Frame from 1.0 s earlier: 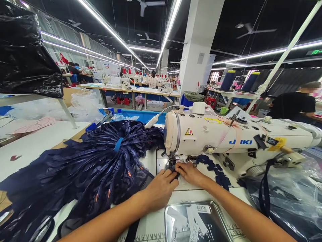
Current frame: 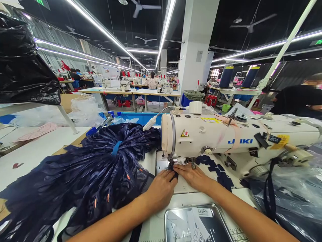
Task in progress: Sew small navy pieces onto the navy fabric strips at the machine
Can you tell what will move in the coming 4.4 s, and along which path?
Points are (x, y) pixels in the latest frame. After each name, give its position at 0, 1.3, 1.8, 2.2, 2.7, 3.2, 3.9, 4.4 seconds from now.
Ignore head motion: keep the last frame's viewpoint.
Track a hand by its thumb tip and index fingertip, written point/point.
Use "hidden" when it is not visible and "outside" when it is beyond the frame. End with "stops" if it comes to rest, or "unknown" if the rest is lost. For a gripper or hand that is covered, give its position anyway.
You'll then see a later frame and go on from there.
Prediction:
long navy fabric strip: (137, 233) (144, 215) (144, 220) (144, 217) (145, 208) (149, 206) (150, 204) (153, 199)
small navy fabric piece: (175, 172) (171, 166) stops
left hand: (170, 186)/(176, 183) (165, 176)/(173, 174) (162, 182)/(172, 177) (162, 178)/(172, 175) (158, 174)/(171, 172) (163, 170)/(165, 169) (163, 168)/(167, 164) (164, 165)/(167, 162)
right hand: (184, 173)/(173, 169) (178, 175)/(171, 173) (177, 178)/(172, 175) (177, 177)/(172, 175) (177, 177)/(172, 170) (176, 164)/(173, 163) (177, 166)/(174, 167) (178, 169)/(173, 167)

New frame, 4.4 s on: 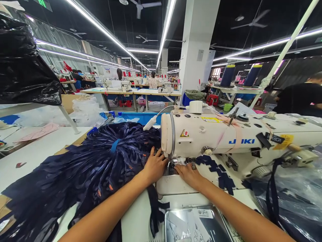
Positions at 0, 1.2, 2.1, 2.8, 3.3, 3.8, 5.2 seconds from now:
long navy fabric strip: hidden (146, 212) (154, 234) (137, 226) (136, 231) outside (136, 237)
small navy fabric piece: hidden (195, 157) (186, 176) (186, 173) (184, 171) (175, 171) (175, 173)
left hand: (164, 165)/(167, 162) (146, 213)/(146, 220) (159, 230)/(146, 239) (170, 190)/(173, 190) (166, 200)/(174, 191) (168, 196)/(176, 190) (170, 186)/(175, 183)
right hand: (178, 169)/(173, 167) (200, 162)/(198, 163) (187, 179)/(184, 182) (189, 177)/(186, 182) (185, 174)/(183, 175) (179, 174)/(177, 177) (182, 174)/(173, 172)

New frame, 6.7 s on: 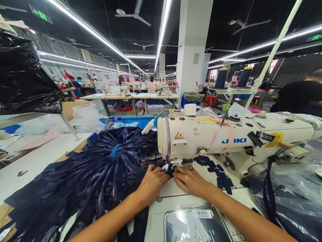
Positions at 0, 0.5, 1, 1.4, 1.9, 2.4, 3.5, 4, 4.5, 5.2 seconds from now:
long navy fabric strip: (141, 220) (142, 226) (140, 224) (139, 222) (136, 214) (142, 219) (143, 209) (143, 208) (144, 207) (147, 204)
left hand: (164, 182)/(170, 180) (163, 182)/(172, 179) (164, 182)/(172, 180) (164, 181)/(171, 178) (161, 175)/(169, 173) (161, 172)/(162, 168) (163, 170)/(168, 164) (163, 170)/(169, 163) (163, 169)/(167, 165) (163, 168)/(169, 163)
right hand: (177, 178)/(173, 176) (179, 176)/(172, 176) (178, 179)/(172, 179) (177, 178)/(172, 178) (177, 175)/(172, 171) (174, 168)/(174, 170) (175, 171)/(175, 170) (175, 171)/(172, 167) (175, 171)/(173, 170) (178, 170)/(173, 168)

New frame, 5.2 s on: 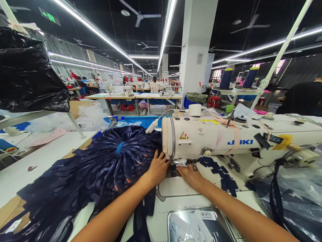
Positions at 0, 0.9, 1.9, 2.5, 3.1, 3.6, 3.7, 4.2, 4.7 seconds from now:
long navy fabric strip: hidden (166, 222) (145, 238) (145, 240) (145, 239) (145, 239) (145, 239) stops
small navy fabric piece: hidden (200, 157) (187, 181) (176, 174) (176, 174) (176, 176) (177, 176) (177, 175) (178, 173)
left hand: (166, 167)/(172, 163) (156, 213)/(157, 221) (171, 195)/(177, 191) (174, 197)/(175, 193) (172, 195)/(177, 193) (171, 195)/(176, 194) (171, 195)/(176, 193) (174, 191)/(178, 187) (174, 187)/(179, 182)
right hand: (181, 170)/(176, 168) (205, 164)/(204, 166) (187, 182)/(187, 183) (179, 174)/(179, 179) (182, 177)/(179, 180) (180, 179)/(178, 182) (180, 180)/(177, 182) (185, 177)/(175, 173) (186, 177)/(175, 170)

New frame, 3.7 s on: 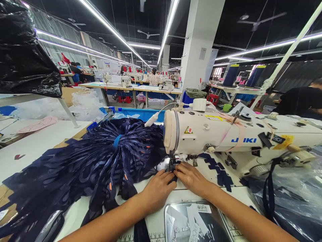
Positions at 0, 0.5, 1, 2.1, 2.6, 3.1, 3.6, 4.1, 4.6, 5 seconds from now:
long navy fabric strip: (141, 230) (141, 230) (142, 228) (139, 216) (141, 216) (140, 215) (141, 214) (143, 203) (146, 207) (147, 203)
small navy fabric piece: (174, 171) (175, 170) (175, 168) (172, 164) stops
left hand: (168, 189)/(173, 187) (171, 185)/(175, 181) (171, 181)/(176, 176) (167, 173)/(173, 171) (166, 172)/(172, 173) (164, 175)/(172, 172) (164, 175)/(172, 171) (158, 167)/(170, 167) (161, 165)/(164, 161) (162, 164)/(166, 161)
right hand: (177, 175)/(175, 176) (182, 172)/(172, 167) (183, 171)/(173, 165) (175, 170)/(173, 168) (179, 171)/(173, 172) (178, 172)/(173, 173) (178, 172)/(172, 171) (177, 168)/(172, 163) unknown

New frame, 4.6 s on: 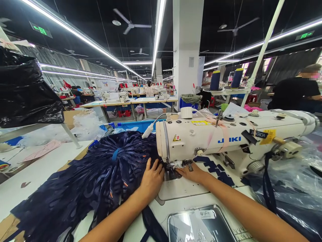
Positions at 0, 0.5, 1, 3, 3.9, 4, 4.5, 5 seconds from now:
long navy fabric strip: (150, 220) (151, 217) (154, 213) hidden hidden hidden hidden hidden
long navy fabric strip: hidden hidden hidden (166, 208) (168, 192) (165, 192) (139, 240) outside
small navy fabric piece: hidden hidden hidden hidden (187, 179) (186, 178) (185, 178) (177, 178)
left hand: (162, 175)/(165, 171) (163, 174)/(167, 170) (164, 171)/(167, 170) (163, 208)/(169, 211) (176, 183)/(169, 184) (172, 183)/(165, 184) (172, 198)/(178, 195) (170, 206)/(177, 202)

